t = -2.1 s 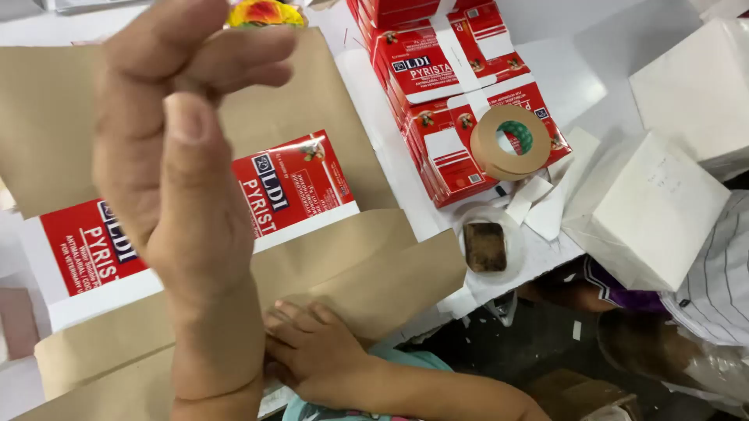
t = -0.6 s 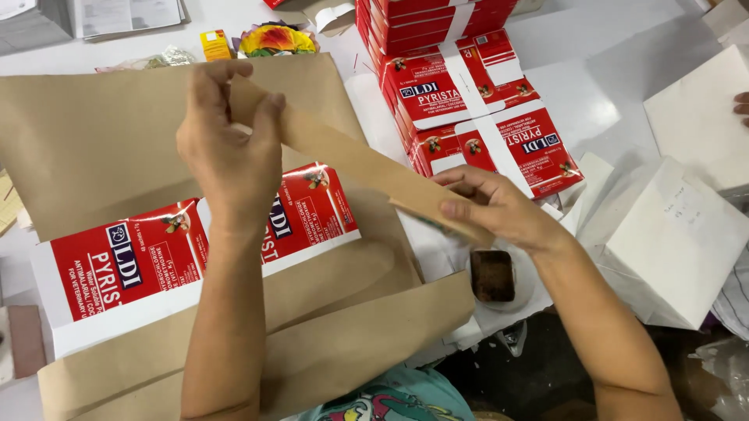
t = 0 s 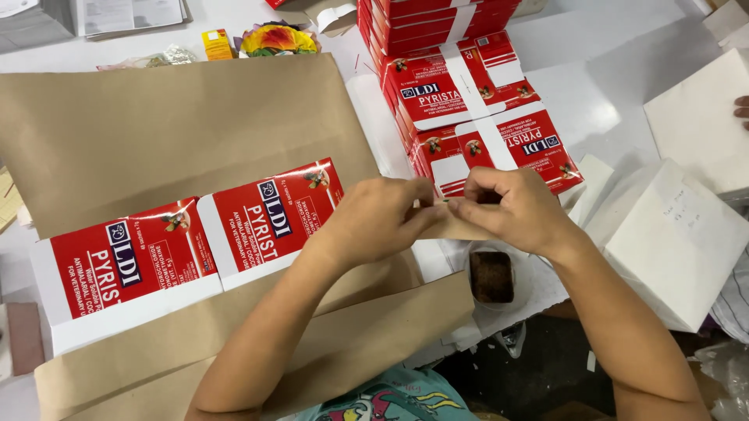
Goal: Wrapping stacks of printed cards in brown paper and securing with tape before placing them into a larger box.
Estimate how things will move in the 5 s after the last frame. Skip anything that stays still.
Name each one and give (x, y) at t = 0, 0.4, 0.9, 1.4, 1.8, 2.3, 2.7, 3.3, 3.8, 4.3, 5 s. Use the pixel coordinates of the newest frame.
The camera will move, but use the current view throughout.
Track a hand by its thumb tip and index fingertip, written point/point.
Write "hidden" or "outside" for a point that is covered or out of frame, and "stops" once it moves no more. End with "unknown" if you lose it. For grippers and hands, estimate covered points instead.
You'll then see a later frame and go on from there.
roll of brown paper tape: (470, 219) (492, 140) (482, 169) stops
strip of brown paper tape: (427, 222) (436, 186) (433, 278) (518, 244) (503, 257) (494, 281) (490, 314) (542, 360) (342, 299) (291, 309) (380, 366)
left hand: (435, 219)/(426, 206) (432, 178)/(429, 172) (444, 256)/(446, 260) (421, 202)/(427, 172) (422, 200)/(427, 169) (414, 196)/(422, 164) (412, 195)/(417, 164) (375, 167)/(370, 145) (227, 148)/(204, 129) (311, 402)/(285, 354) (300, 371)/(275, 335)
right hand: (458, 206)/(469, 209) (484, 147)/(498, 148) (476, 277)/(465, 273) (481, 306)/(485, 282) (476, 315)/(476, 292) (491, 316)/(480, 288) (487, 313)/(481, 292) (558, 316)/(572, 301) (310, 334)/(292, 320) (315, 332)/(296, 318) (350, 327)/(368, 324)

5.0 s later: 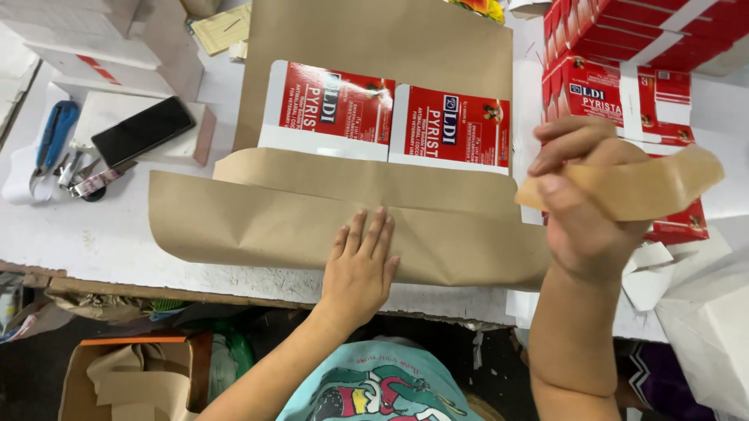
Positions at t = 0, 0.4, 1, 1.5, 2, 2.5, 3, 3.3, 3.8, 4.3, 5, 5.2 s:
strip of brown paper tape: (626, 191) (571, 259) (372, 195) (369, 195) (370, 196) (369, 198) (366, 204) stops
left hand: (396, 257)/(388, 218) (389, 246)/(385, 209) (383, 235)/(375, 216) (381, 237)/(374, 199) (383, 237)/(373, 201) (338, 222)/(320, 186) (341, 218)/(318, 178) (369, 228)/(362, 194) (368, 241)/(375, 201) (382, 240)/(383, 197) (386, 233)/(382, 189) (388, 226)/(383, 184)
right hand: (550, 185)/(573, 186) (466, 209)/(466, 190) (418, 195)/(414, 186) (413, 196)/(412, 182) (413, 204)/(429, 179) (407, 239)/(412, 203) (406, 241)/(416, 202) (406, 237)/(422, 202) (396, 240)/(416, 200) (390, 135)/(393, 96) (376, 88)/(383, 101) (374, 88)/(386, 103)

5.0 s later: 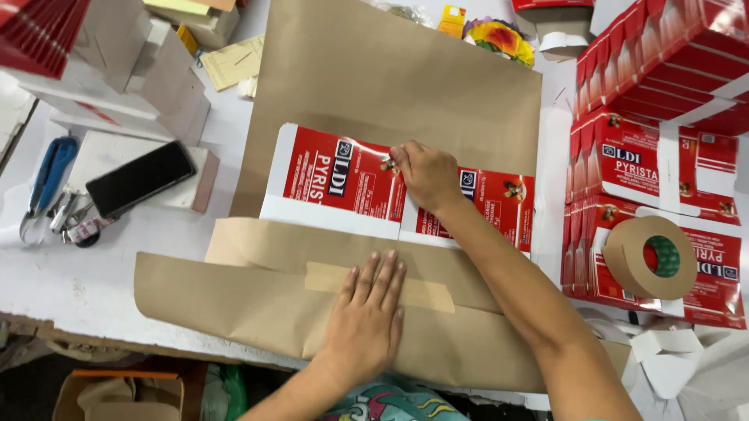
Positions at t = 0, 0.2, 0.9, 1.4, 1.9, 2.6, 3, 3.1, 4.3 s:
large sheet of brown wrapping paper: (374, 239) (374, 239) (374, 239) (374, 239) (374, 239) (388, 125) (377, 234) (380, 250) (371, 267)
left hand: (399, 313)/(396, 264) (402, 306)/(398, 259) (398, 298)/(395, 251) (401, 294)/(397, 249) (407, 291)/(401, 244) (405, 296)/(404, 255) (401, 294)/(398, 247) (399, 296)/(396, 249) (177, 151)/(153, 149)
right hand: (394, 147)/(400, 157) (391, 146)/(402, 160) (394, 148)/(407, 159) (393, 143)/(404, 159) (402, 88)/(408, 85) (505, 45)/(509, 37) (449, 236)/(444, 224) (459, 232)/(456, 224) (452, 258)/(447, 245)

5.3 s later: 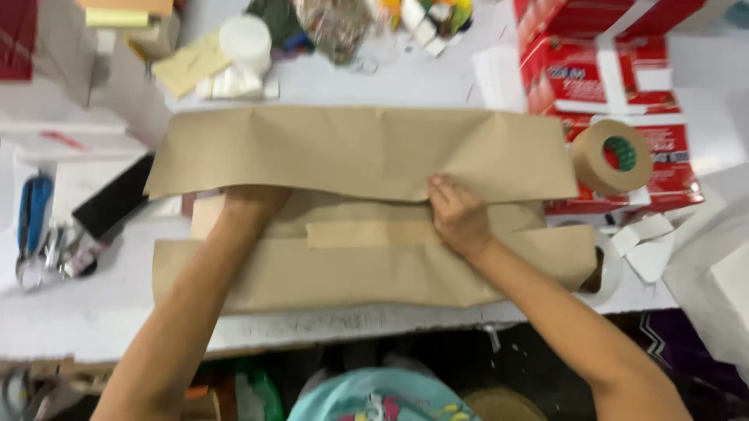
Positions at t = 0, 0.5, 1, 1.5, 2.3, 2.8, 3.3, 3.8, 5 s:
left hand: (291, 163)/(285, 157) (395, 198)/(393, 195) (394, 192)/(388, 193) (395, 190)/(390, 190) (392, 188)/(389, 181) (304, 177)/(300, 169) (286, 179)/(276, 194) (376, 187)/(376, 185) (376, 225)/(373, 196)
right hand: (438, 194)/(432, 183) (438, 195)/(433, 186) (455, 200)/(460, 185) (462, 157)/(469, 144) (411, 190)/(400, 176) (413, 188)/(401, 174) (415, 188)/(404, 176) (402, 200)/(401, 177) (384, 217)/(384, 189)

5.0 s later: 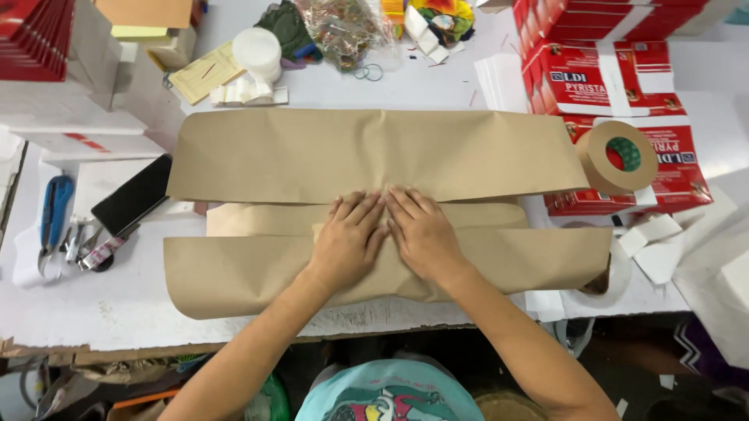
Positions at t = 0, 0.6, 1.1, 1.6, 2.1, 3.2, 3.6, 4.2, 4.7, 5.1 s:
roll of brown paper tape: (617, 157) (617, 157) (617, 157) (621, 139) (596, 139) (639, 129) (613, 144) stops
large sheet of brown wrapping paper: (384, 210) (388, 225) (390, 227) (386, 219) stops
strip of brown paper tape: hidden hidden hidden hidden (600, 84) (646, 76) (585, 130) (653, 230) (622, 246) (605, 253)
left hand: (382, 230)/(380, 201) outside outside (617, 76)/(613, 74) (599, 74)/(606, 60) (640, 67)/(630, 76) (638, 111)/(622, 130) (665, 40)/(688, 14) (655, 44)/(683, 17) (651, 37)/(678, 13)
right hand: (391, 222)/(390, 195) (389, 234)/(393, 211) (411, 260)/(405, 223) (600, 173)/(618, 153) (616, 127)/(617, 90) (647, 113)/(658, 111) (655, 148)/(660, 133) (582, 282)/(600, 255) (579, 278)/(587, 261) (587, 282)/(594, 258)

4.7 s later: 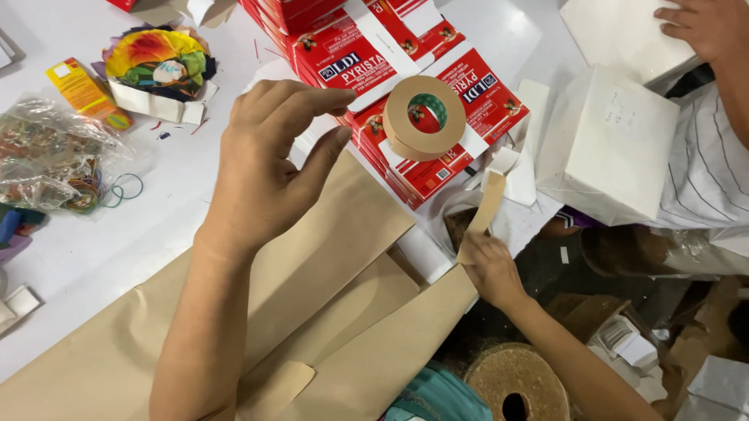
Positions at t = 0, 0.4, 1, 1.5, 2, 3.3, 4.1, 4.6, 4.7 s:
strip of brown paper tape: (482, 218) (474, 232) (480, 274) (615, 176) (260, 291) (174, 368) (208, 372) (204, 382) (206, 381)
left hand: (342, 134)/(345, 102) (334, 128)/(336, 100) (324, 121)/(326, 97) (273, 109)/(261, 74) outside outside outside/(170, 401) outside/(167, 409) outside/(167, 410)
right hand: (466, 267)/(463, 249) (474, 266)/(467, 245) (480, 264)/(472, 235) (569, 192)/(542, 187) (272, 331)/(255, 316) (224, 351)/(207, 333) (233, 352)/(228, 332) (236, 353)/(227, 329) (240, 347)/(234, 316)

